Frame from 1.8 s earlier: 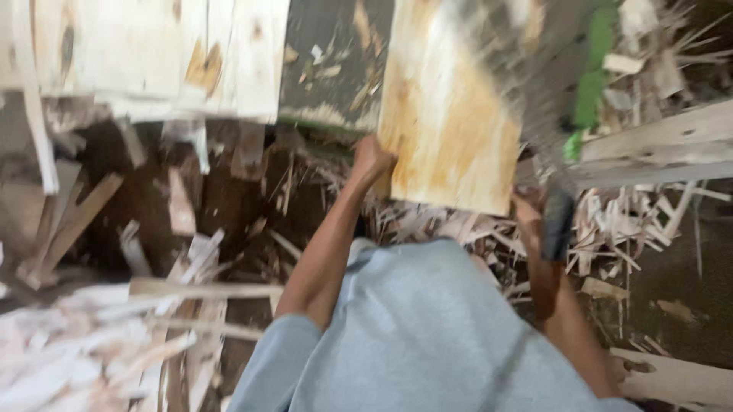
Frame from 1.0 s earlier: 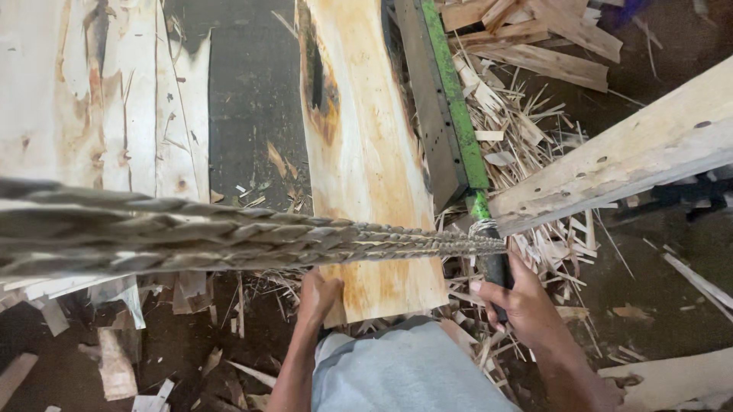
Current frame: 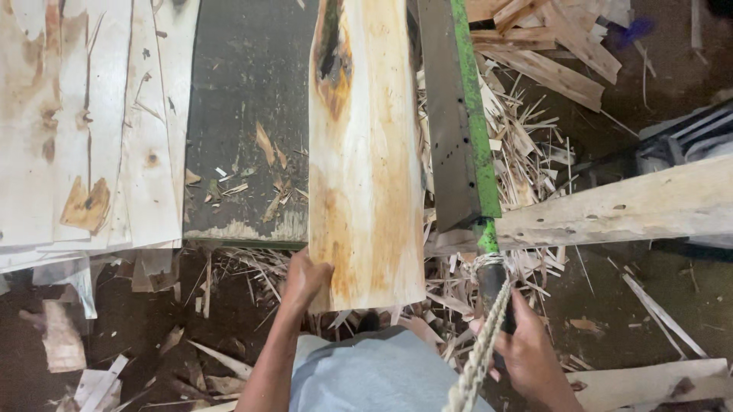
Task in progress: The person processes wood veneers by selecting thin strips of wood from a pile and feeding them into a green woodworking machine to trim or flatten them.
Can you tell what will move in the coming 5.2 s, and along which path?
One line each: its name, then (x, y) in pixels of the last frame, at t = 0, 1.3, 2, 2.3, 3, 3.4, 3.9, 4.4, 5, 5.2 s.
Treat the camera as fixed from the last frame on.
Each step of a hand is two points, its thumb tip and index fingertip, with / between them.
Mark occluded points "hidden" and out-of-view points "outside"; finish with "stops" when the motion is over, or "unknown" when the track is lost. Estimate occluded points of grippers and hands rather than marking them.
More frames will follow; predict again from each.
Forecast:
wide veneer sheet with dark knot: (364, 132) (376, 114) (370, 105) (352, 121) (364, 94) (366, 89) (368, 90) (394, 28) (312, 114) (311, 118)
green cutter blade lever with black handle: (467, 120) (450, 142) (446, 131) (467, 138) (473, 127) (474, 119) (470, 121) (467, 114) (458, 120) (455, 114)
left hand: (328, 264)/(332, 244) (343, 222)/(342, 217) (341, 223)/(340, 216) (312, 245)/(303, 231) (392, 260)/(375, 223) (382, 262)/(355, 228) (392, 244)/(372, 219) (353, 182)/(358, 184) (282, 283)/(287, 265) (287, 280)/(287, 247)
right hand: (474, 320)/(480, 288) (441, 311)/(464, 280) (434, 302)/(442, 287) (458, 303)/(462, 285) (455, 293)/(459, 279) (453, 288)/(459, 275) (449, 287)/(456, 274) (442, 286)/(451, 272) (445, 281)/(456, 271) (462, 275)/(455, 266)

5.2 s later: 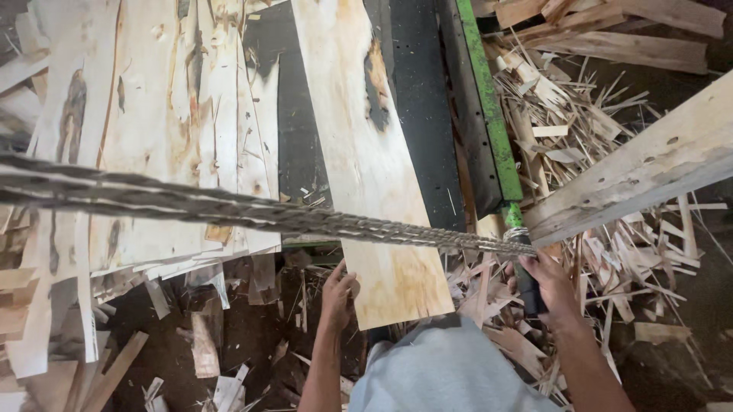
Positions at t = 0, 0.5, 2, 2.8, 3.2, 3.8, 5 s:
wide veneer sheet with dark knot: (361, 143) (361, 143) (430, 146) (449, 144) (452, 140) (452, 141) (451, 151)
green cutter blade lever with black handle: (483, 114) (486, 108) (489, 110) (493, 114) (498, 122) stops
left hand: (356, 275)/(355, 250) (362, 240)/(363, 234) (420, 275)/(419, 256) (446, 235)/(429, 217) (453, 222)/(438, 204) (455, 218)/(438, 201) (450, 205)/(434, 190)
right hand: (517, 259)/(514, 255) (438, 272)/(438, 268) (513, 288)/(522, 252) (516, 285)/(525, 252) (522, 279)/(530, 250) (523, 278)/(534, 247) (520, 270)/(531, 236)

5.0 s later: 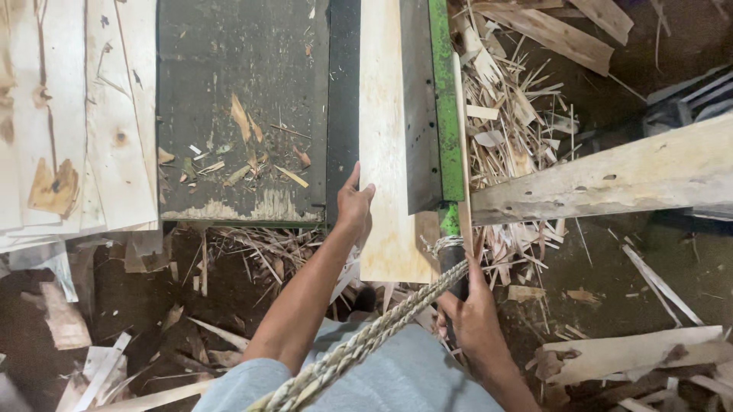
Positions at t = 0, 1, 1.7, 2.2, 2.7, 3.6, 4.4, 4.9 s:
wide veneer sheet with dark knot: (384, 120) (379, 111) (388, 107) (384, 110) (376, 119) (371, 130) (445, 187) (445, 187)
green cutter blade lever with black handle: (440, 109) (423, 113) (434, 121) (431, 118) (419, 132) (411, 147) (421, 144) (419, 145)
left hand: (374, 184)/(359, 162) (374, 167)/(358, 144) (371, 160)/(355, 134) (374, 163)/(355, 136) (373, 165)/(356, 138) (374, 168)/(349, 140) (376, 160)/(360, 143) (375, 163)/(363, 144)
right hand: (437, 291)/(453, 249) (421, 283)/(435, 254) (415, 279)/(437, 253) (419, 280)/(437, 252) (409, 272)/(432, 250) (409, 276)/(432, 252) (412, 271)/(430, 247) (403, 272)/(423, 250)

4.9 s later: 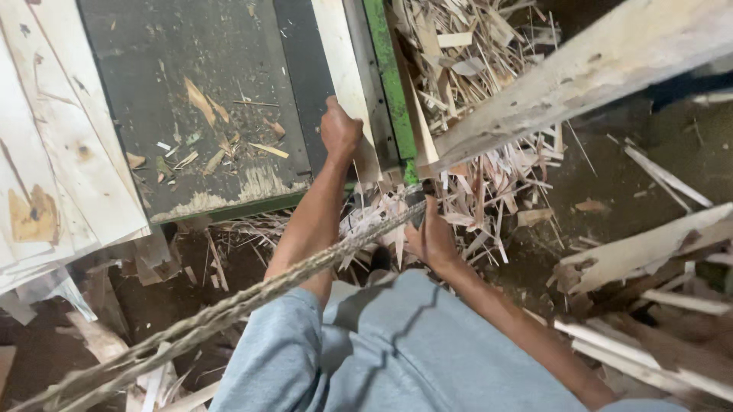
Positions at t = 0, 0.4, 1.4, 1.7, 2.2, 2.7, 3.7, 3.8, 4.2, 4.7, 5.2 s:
wide veneer sheet with dark knot: (417, 120) (417, 120) (417, 120) (417, 120) (417, 120) (417, 120) (443, 88) (461, 102) (475, 173) (476, 149) (548, 71)
narrow pale veneer strip: (341, 71) (332, 70) (268, 84) (247, 49) (233, 25) outside (4, 44) stops
green cutter blade lever with black handle: (387, 82) (413, 73) (394, 77) (371, 35) (361, 8) (412, 28) outside stops
left hand: (355, 117)/(337, 100) (352, 136)/(342, 131) (296, 155)/(288, 151) (290, 180)/(279, 176) (272, 176)/(255, 167) (174, 231)/(113, 236) (317, 236)/(307, 221) (318, 235)/(310, 216) (388, 229)/(380, 221) (443, 225)/(435, 198) (532, 233)/(501, 188)
right hand: (409, 222)/(424, 195) (428, 222)/(445, 192) (424, 229)/(439, 201) (427, 228)/(448, 193) (421, 221)/(446, 194) (468, 188)/(447, 181) (446, 159)/(448, 151) (466, 174)/(467, 169) (470, 224)/(469, 201) (482, 202)/(482, 197) (600, 220)/(604, 196)

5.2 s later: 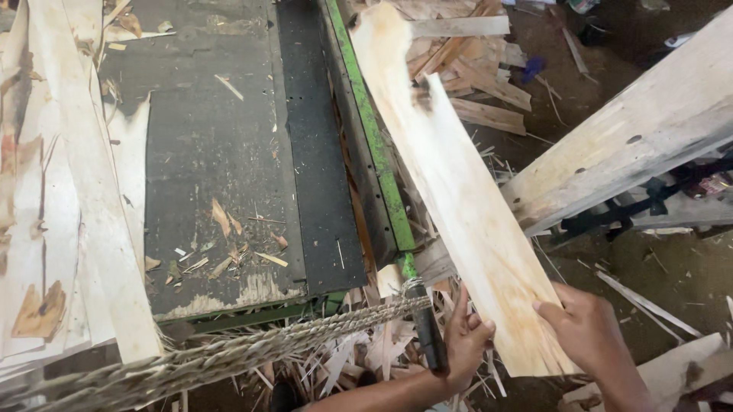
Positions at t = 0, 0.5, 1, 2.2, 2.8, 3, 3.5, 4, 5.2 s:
wide veneer sheet with dark knot: (458, 189) (462, 148) (271, 122) (291, 147) (295, 195) (304, 206) (308, 208) (316, 215) (340, 194)
left hand: (491, 325)/(461, 287) (492, 328)/(436, 265) (262, 280)/(262, 270) (285, 261)/(277, 249) (299, 359)/(287, 327) (316, 366)/(307, 335) (323, 382)/(317, 349) (333, 357)/(327, 331) (352, 354)/(351, 342)
right hand: (534, 303)/(534, 285) (528, 246)/(524, 239) (377, 214)/(388, 190) (401, 317)/(409, 291) (409, 313)/(412, 297) (406, 314)/(410, 295) (407, 317)/(410, 289) (405, 317)/(409, 289) (408, 317)/(413, 297)

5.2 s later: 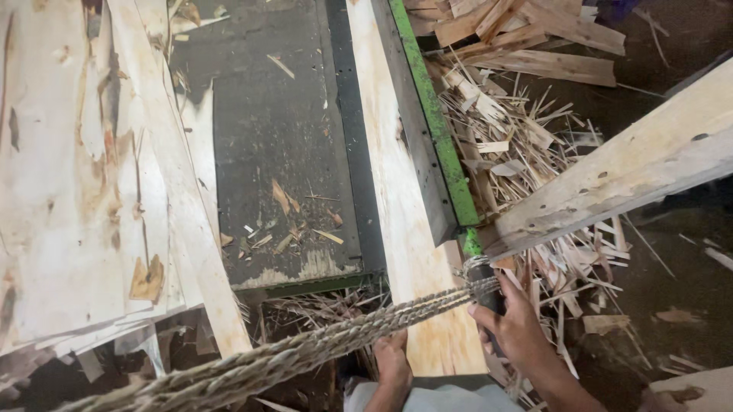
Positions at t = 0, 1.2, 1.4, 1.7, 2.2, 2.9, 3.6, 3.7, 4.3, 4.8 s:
wide veneer sheet with dark knot: (396, 172) (393, 166) (392, 162) (390, 165) (392, 151) (389, 147) (390, 158) (392, 153) stops
green cutter blade lever with black handle: (435, 126) (423, 138) (422, 132) (414, 141) (425, 144) (428, 151) (431, 154) (427, 156) (429, 156) (427, 147)
left hand: (406, 332)/(405, 319) (398, 286)/(392, 270) (395, 281)/(388, 268) (400, 276)/(397, 264) (402, 236)/(395, 226) (394, 224)/(386, 201) (401, 228)/(384, 200) (400, 226)/(388, 202) stops
right hand: (467, 304)/(473, 283) (460, 314)/(466, 286) (465, 312)/(472, 282) (452, 305)/(463, 277) (462, 307)/(471, 277) (461, 309)/(477, 279) (468, 305)/(479, 274) (457, 304)/(469, 275) (458, 304)/(471, 279) (480, 310)/(477, 266)

